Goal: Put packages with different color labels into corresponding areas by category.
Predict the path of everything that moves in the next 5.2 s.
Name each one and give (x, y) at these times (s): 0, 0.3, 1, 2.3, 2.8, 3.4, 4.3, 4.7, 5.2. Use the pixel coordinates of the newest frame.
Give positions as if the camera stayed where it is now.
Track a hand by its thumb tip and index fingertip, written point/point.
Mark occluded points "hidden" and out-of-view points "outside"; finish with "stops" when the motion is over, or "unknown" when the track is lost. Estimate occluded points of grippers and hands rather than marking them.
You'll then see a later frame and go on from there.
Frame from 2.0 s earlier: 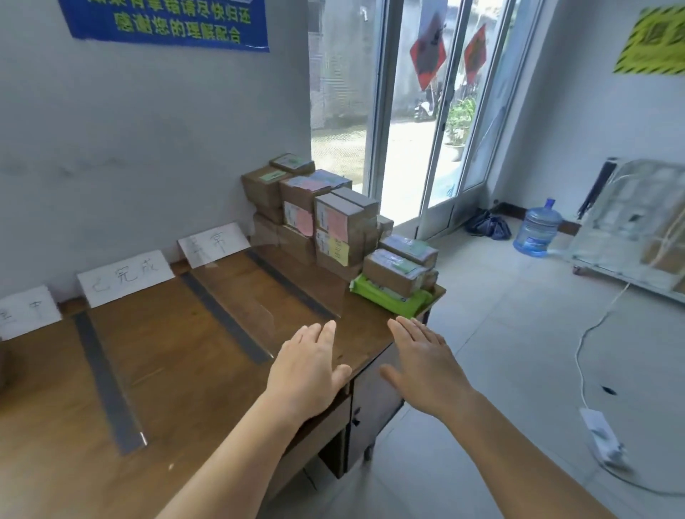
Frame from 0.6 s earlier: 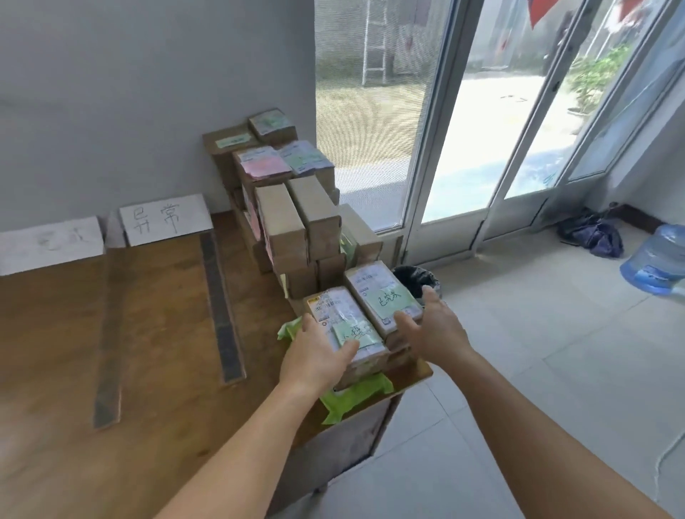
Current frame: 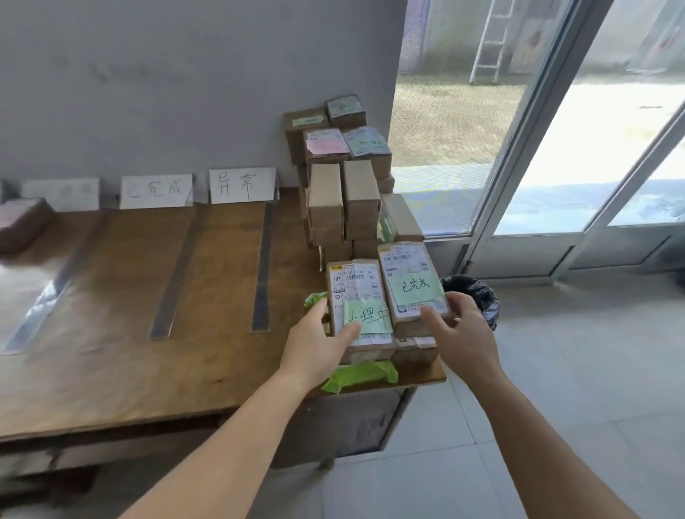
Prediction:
small cardboard box with green 处理中 note: (359, 306) (328, 303) (82, 315) outside outside (63, 233) (59, 219) stops
small cardboard box with green 已完成 note: (412, 284) (394, 282) (188, 283) (27, 166) (96, 191) (116, 227) (118, 215) stops
left hand: (356, 321)/(332, 296) (323, 328)/(294, 296) (78, 351)/(63, 301) outside outside (41, 233)/(36, 227) (54, 234)/(61, 211) (36, 229)/(30, 197) (27, 242)/(8, 205)
right hand: (424, 306)/(439, 294) (402, 309)/(424, 302) (198, 321)/(227, 297) (19, 190)/(59, 176) (86, 202)/(122, 194) (110, 230)/(139, 226) (103, 232)/(108, 208) (92, 235)/(99, 198) (73, 245)/(81, 201)

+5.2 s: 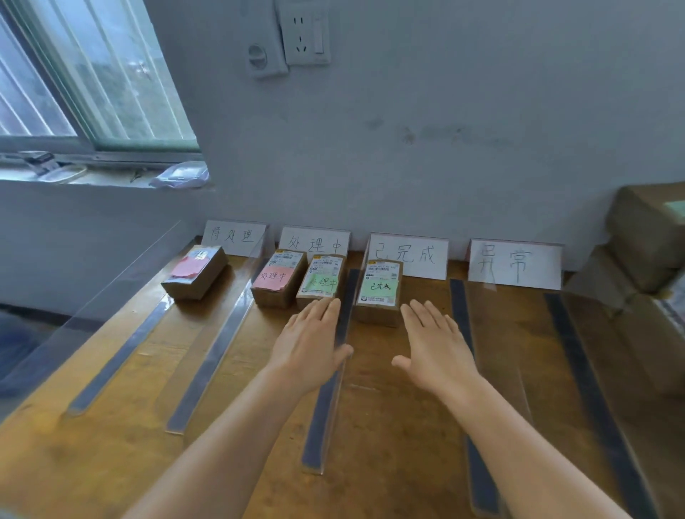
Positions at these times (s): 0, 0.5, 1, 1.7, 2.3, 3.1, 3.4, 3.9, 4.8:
bright green mailer bag: hidden outside outside outside outside outside outside outside (633, 359)
small cardboard box with green 异常 note: hidden outside outside outside outside outside outside outside (665, 343)
left hand: (352, 340)/(336, 290) (424, 500)/(406, 408) outside outside outside outside outside outside (667, 413)/(609, 362)
right hand: (389, 349)/(403, 293) (462, 512)/(491, 425) outside outside outside outside outside outside outside

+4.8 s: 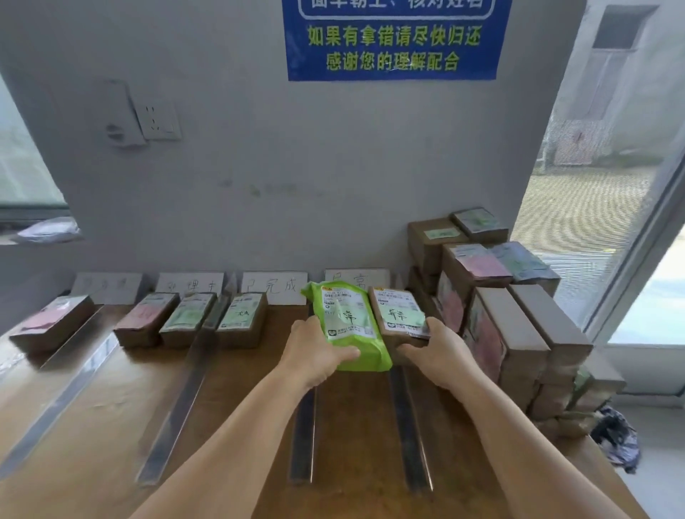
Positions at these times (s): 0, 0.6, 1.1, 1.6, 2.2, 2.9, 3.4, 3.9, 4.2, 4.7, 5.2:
bright green mailer bag: (349, 322) (368, 363) (368, 357) (363, 344) (346, 357) (341, 340) (343, 327) stops
small cardboard box with green 异常 note: (400, 318) (402, 368) (404, 348) (397, 356) (393, 354) (384, 335) (383, 321) stops
left hand: (362, 351)/(342, 329) (369, 335)/(360, 295) (406, 388)/(373, 343) (366, 355)/(351, 322) (346, 385)/(356, 356) (341, 363)/(349, 331) (346, 342)/(351, 322) (355, 337)/(352, 301) (370, 343)/(358, 298) (417, 372)/(389, 319) (523, 366)/(479, 311)
right hand: (397, 345)/(417, 333) (386, 332)/(386, 327) (395, 359)/(391, 340) (395, 362)/(389, 331) (399, 370)/(386, 332) (387, 347)/(381, 325) (380, 322)/(379, 308) (383, 337)/(376, 299) (387, 344)/(388, 295) (431, 384)/(453, 315) (540, 356)/(580, 307)

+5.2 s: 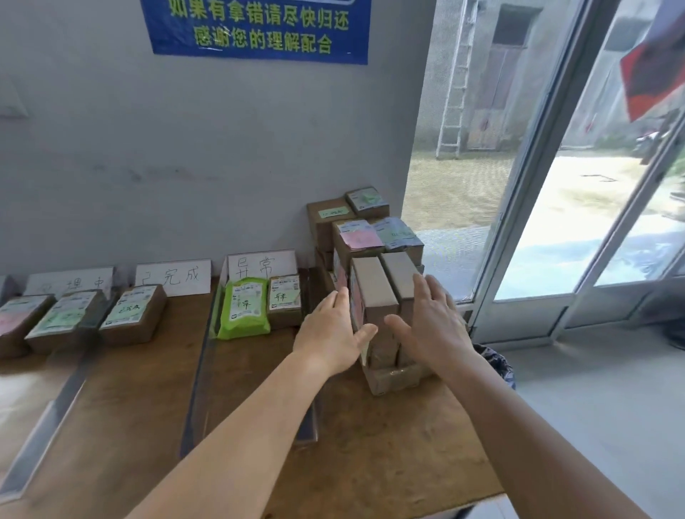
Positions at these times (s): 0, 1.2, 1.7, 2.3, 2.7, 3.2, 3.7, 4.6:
cardboard box with pink 待处理 note: (372, 294) (392, 304) (392, 439) (375, 452) (378, 453) (378, 452) (381, 420) (13, 452)
cardboard box with yellow 处理中 note: (404, 280) (425, 298) (430, 424) (432, 431) (427, 440) (426, 438) (434, 407) (183, 374)
left hand: (373, 321)/(343, 279) (425, 347)/(374, 305) (405, 446)/(374, 434) (420, 497)/(388, 469) (406, 494)/(364, 450) (391, 483)/(358, 458) (391, 466)/(350, 429) outside
right hand: (385, 311)/(418, 266) (441, 330)/(455, 313) (454, 439)/(459, 441) (431, 483)/(444, 449) (435, 488)/(454, 430) (453, 460)/(451, 445) (474, 448)/(465, 420) (190, 437)/(196, 385)

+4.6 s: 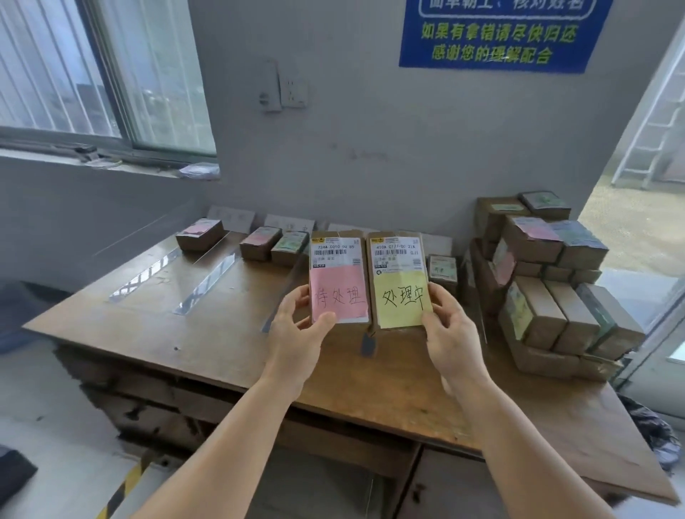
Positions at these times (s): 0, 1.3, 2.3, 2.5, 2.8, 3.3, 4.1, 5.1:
cardboard box with pink 待处理 note: (339, 279) (193, 207) (191, 236) (199, 231) (209, 224) (203, 218) (194, 215) hidden
cardboard box with yellow 处理中 note: (400, 281) (266, 234) (249, 272) (250, 270) (251, 271) (251, 269) (248, 263) (248, 263)
left hand: (334, 309)/(313, 285) (192, 222)/(184, 214) (200, 260)/(203, 246) (208, 256)/(214, 246) (214, 245)/(221, 238) (217, 245)/(220, 228) (258, 259)/(265, 231) (458, 323)/(461, 284)
right hand: (424, 307)/(428, 280) (260, 232)/(272, 227) (223, 269)/(232, 254) (224, 266)/(233, 252) (225, 267)/(233, 252) (225, 266)/(236, 248) (271, 271)/(293, 240) (471, 340)/(513, 306)

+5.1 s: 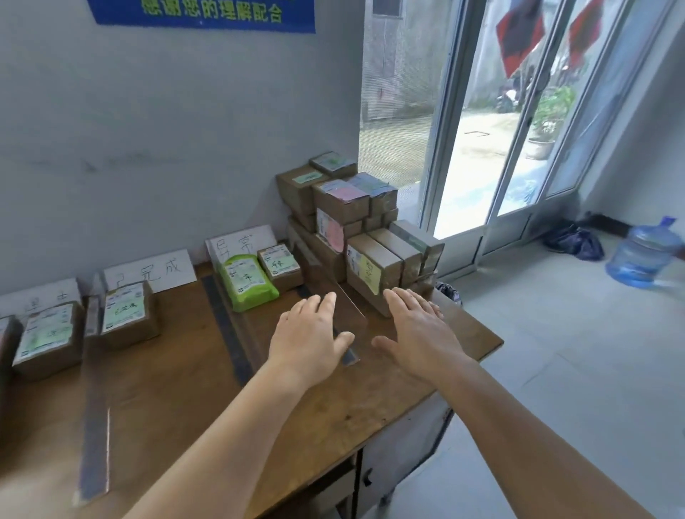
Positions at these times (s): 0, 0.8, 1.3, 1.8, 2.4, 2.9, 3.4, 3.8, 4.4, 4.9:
taped cardboard box with green 处理中 note: (417, 247) (417, 247) (410, 242) (430, 237) (450, 307) (448, 330) stops
cardboard box with green 待处理 note: (396, 255) (396, 255) (396, 255) (396, 255) (396, 255) (396, 255) (396, 255) (393, 247) (403, 229) (422, 246)
left hand: (352, 324)/(331, 281) (414, 261)/(399, 236) (424, 256)/(407, 232) (441, 254)/(420, 233) (483, 319)/(461, 303) (445, 292)/(416, 278) (406, 274)/(390, 251) (397, 272)/(386, 249) (415, 248)/(398, 238) (435, 242)/(428, 256)
right hand: (371, 333)/(385, 279) (431, 250)/(442, 234) (424, 246)/(434, 230) (457, 238)/(460, 226) (493, 303)/(480, 305) (456, 281)/(454, 271) (403, 262)/(397, 245) (400, 259)/(402, 247) (424, 243)/(431, 224) (446, 289)/(445, 258)

